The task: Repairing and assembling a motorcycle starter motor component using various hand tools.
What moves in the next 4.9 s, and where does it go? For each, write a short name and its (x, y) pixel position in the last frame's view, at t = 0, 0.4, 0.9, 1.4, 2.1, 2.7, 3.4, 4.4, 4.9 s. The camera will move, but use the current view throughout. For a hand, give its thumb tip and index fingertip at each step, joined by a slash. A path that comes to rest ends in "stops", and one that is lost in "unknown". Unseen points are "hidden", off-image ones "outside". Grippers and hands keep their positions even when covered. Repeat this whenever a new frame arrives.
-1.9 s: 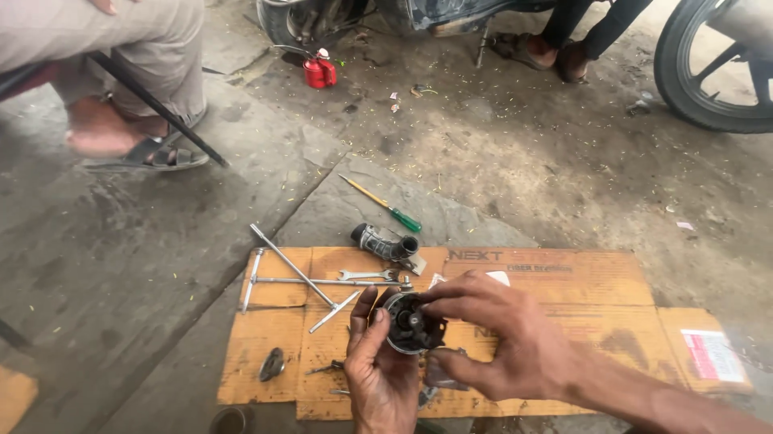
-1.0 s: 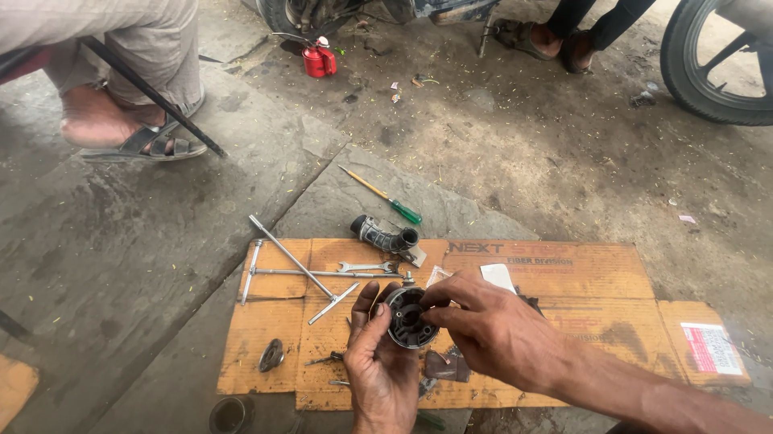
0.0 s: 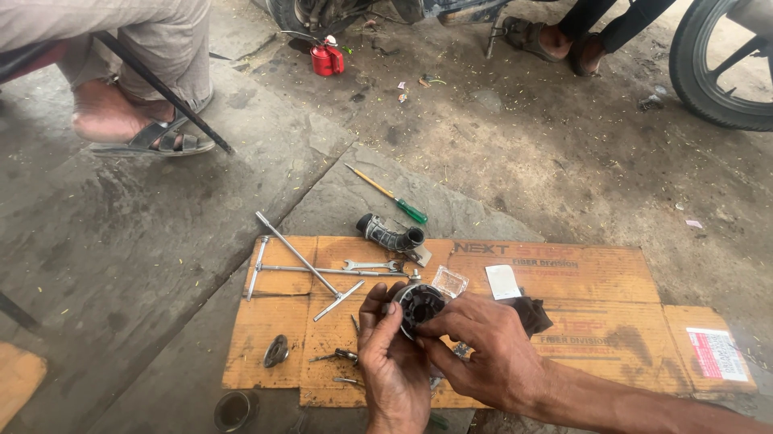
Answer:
round metal starter motor end cap: (418, 312) (410, 312) (404, 312) (416, 318) (420, 340) (430, 356) (449, 365) (420, 326) (420, 325)
black brush holder plate: (420, 311) (412, 311) (434, 269) (436, 273) (398, 292) (418, 300) (445, 309) (420, 325) (420, 325)
left hand: (390, 306)/(385, 286) (382, 307)/(377, 290) (389, 314)/(373, 286) (395, 311)/(391, 286) (397, 302)/(405, 306) (419, 311)/(423, 315) (450, 316)/(450, 325) (386, 311)/(391, 302) (384, 309)/(386, 299)
right hand: (429, 346)/(424, 328) (427, 353)/(422, 339) (448, 301)/(449, 287) (448, 306)/(443, 295) (451, 356)/(431, 339) (445, 332)/(432, 331) (449, 302)/(440, 293) (436, 317)/(428, 304) (431, 320)/(430, 304)

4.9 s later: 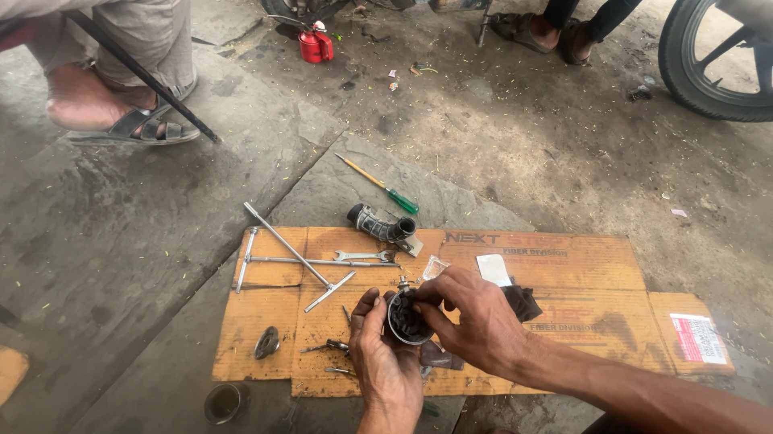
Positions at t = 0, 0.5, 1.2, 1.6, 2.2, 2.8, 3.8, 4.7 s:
left hand: (374, 302)/(376, 292) (402, 325)/(384, 288) (408, 313)/(385, 280) (378, 307)/(391, 283) (391, 309)/(396, 282) (409, 322)/(388, 280) (414, 318)/(396, 276) (412, 318)/(403, 278)
right hand: (422, 312)/(421, 296) (428, 311)/(432, 284) (426, 316)/(436, 289) (425, 323)/(422, 303) (428, 325)/(421, 311) (432, 310)/(430, 292) (434, 310)/(437, 295) (431, 307)/(437, 288)

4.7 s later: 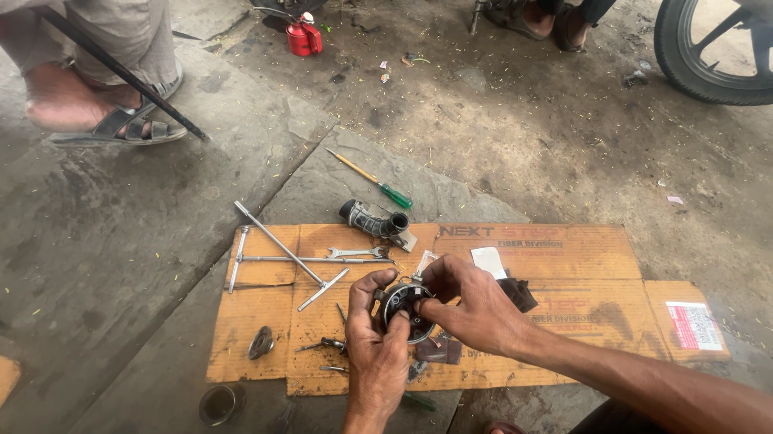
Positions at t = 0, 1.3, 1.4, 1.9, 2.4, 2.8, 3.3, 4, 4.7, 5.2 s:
round metal starter motor end cap: (408, 313) (407, 310) (407, 310) (407, 312) (402, 312) (406, 310) (327, 296) (303, 268) (342, 325) (334, 316)
black brush holder plate: (408, 312) (407, 310) (407, 310) (407, 312) (402, 312) (406, 310) (329, 294) (303, 268) (344, 325) (335, 316)
left hand: (405, 318)/(394, 277) (403, 319)/(391, 276) (403, 318)/(392, 274) (402, 324)/(392, 275) (402, 328)/(392, 280) (396, 318)/(392, 278) (310, 295)/(298, 271) (260, 239)/(278, 234) (343, 276)/(344, 278) (332, 268)/(331, 263)
right hand: (424, 306)/(429, 286) (424, 306)/(420, 285) (425, 311)/(422, 287) (429, 307)/(423, 291) (424, 310)/(419, 293) (425, 306)/(420, 290) (438, 250)/(438, 239) (429, 323)/(424, 324) (371, 256)/(371, 255) (355, 269)/(355, 267)

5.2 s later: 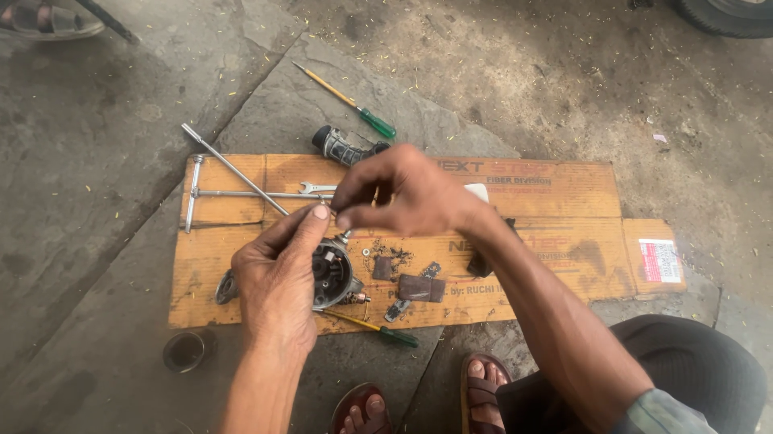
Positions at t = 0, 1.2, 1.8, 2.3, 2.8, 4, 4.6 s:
round metal starter motor end cap: (326, 275) (315, 270) (324, 275) (391, 324) (405, 336) (407, 317) (408, 316)
black brush holder plate: (327, 275) (316, 271) (325, 276) (390, 326) (403, 339) (407, 321) (408, 320)
carbon brush with copper lead: (331, 215) (312, 200) (329, 211) (415, 250) (433, 262) (413, 241) (418, 246)
left hand: (321, 217)/(319, 209) (305, 211)/(307, 207) (323, 221)/(321, 215) (404, 257)/(416, 250) (424, 267)/(437, 264) (406, 249)/(411, 242) (412, 248)/(416, 242)
right hand: (349, 216)/(348, 214) (412, 206)/(400, 202) (391, 198)/(398, 202) (417, 236)/(417, 235) (449, 261)/(443, 258) (438, 254)/(435, 246) (433, 252)/(427, 244)

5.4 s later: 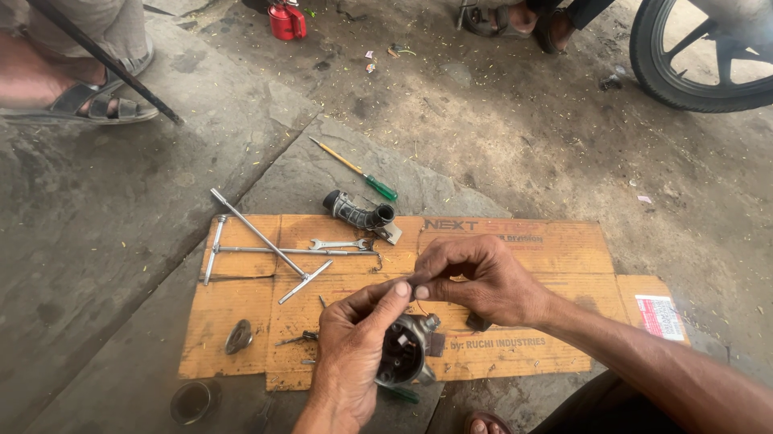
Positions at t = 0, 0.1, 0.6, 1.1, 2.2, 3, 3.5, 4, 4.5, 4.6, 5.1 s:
round metal starter motor end cap: (400, 352) (400, 345) (394, 308) (404, 313) (415, 315) (416, 318) (414, 320) (412, 322) (413, 329) (412, 329) (405, 322)
black brush holder plate: (399, 354) (399, 347) (394, 308) (405, 311) (415, 319) (414, 324) (412, 326) (411, 328) (413, 333) (412, 332) (405, 320)
carbon brush with copper lead: (412, 288) (406, 289) (416, 290) (426, 291) (394, 302) hidden hidden hidden hidden hidden hidden
left hand: (403, 292)/(410, 295) (391, 283)/(406, 301) (374, 317)/(382, 261) (402, 333)/(395, 261) (373, 299)/(387, 265) (382, 307)/(391, 263) (384, 303)/(391, 262) (380, 303)/(387, 262) (389, 299)/(403, 269) (387, 300)/(400, 272) (400, 330)/(390, 268)
right hand: (424, 296)/(417, 290) (427, 288)/(417, 283) (449, 273)/(438, 263) (440, 294)/(430, 287) (411, 308)/(414, 298) (416, 317)/(403, 299) (419, 325)/(409, 305) (417, 320)/(408, 303) (425, 325)/(409, 309) (424, 326)/(406, 306) (419, 317)/(404, 300)

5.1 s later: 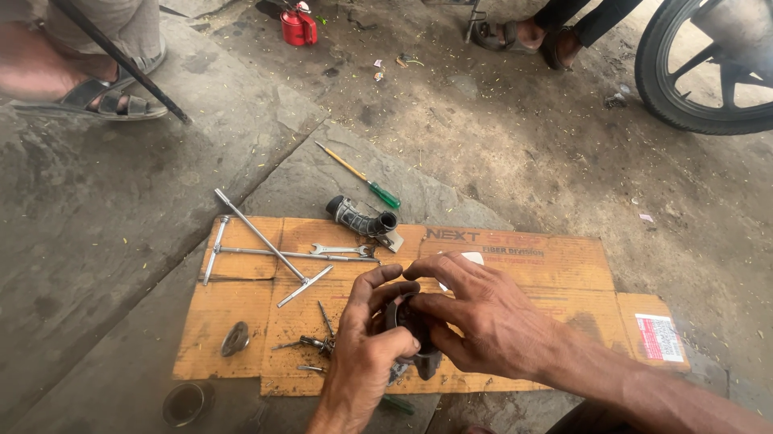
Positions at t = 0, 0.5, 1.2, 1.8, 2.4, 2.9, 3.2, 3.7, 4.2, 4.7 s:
round metal starter motor end cap: (413, 332) (409, 334) (368, 310) (270, 292) (372, 320) (342, 320) (331, 311) (329, 309) (287, 331) (283, 334)
black brush holder plate: (413, 329) (408, 330) (370, 309) (271, 290) (373, 323) (347, 318) (332, 315) (325, 311) (282, 334) (276, 338)
green screwdriver handle: (384, 194) (384, 194) (384, 194) (384, 194) (388, 178) (384, 169) (376, 142) (382, 227) (335, 261) (331, 267)
yellow screwdriver shaft: (343, 162) (343, 162) (343, 162) (343, 162) (356, 142) (361, 141) (399, 47) (496, 49) (516, 141) (557, 171)
left hand: (409, 339)/(400, 276) (408, 317)/(402, 263) (368, 302)/(350, 255) (268, 280)/(230, 233) (369, 308)/(344, 271) (338, 300)/(328, 276) (335, 300)/(308, 257) (333, 295)/(315, 236) (295, 318)/(288, 257) (293, 324)/(284, 261)
right hand: (428, 327)/(413, 309) (431, 334)/(420, 315) (433, 292)/(427, 278) (400, 371)/(408, 371) (394, 204)/(382, 194) (370, 190)/(374, 184) (364, 127)/(354, 139) (388, 167)/(387, 146) (509, 156)/(497, 138) (516, 170)/(504, 145)

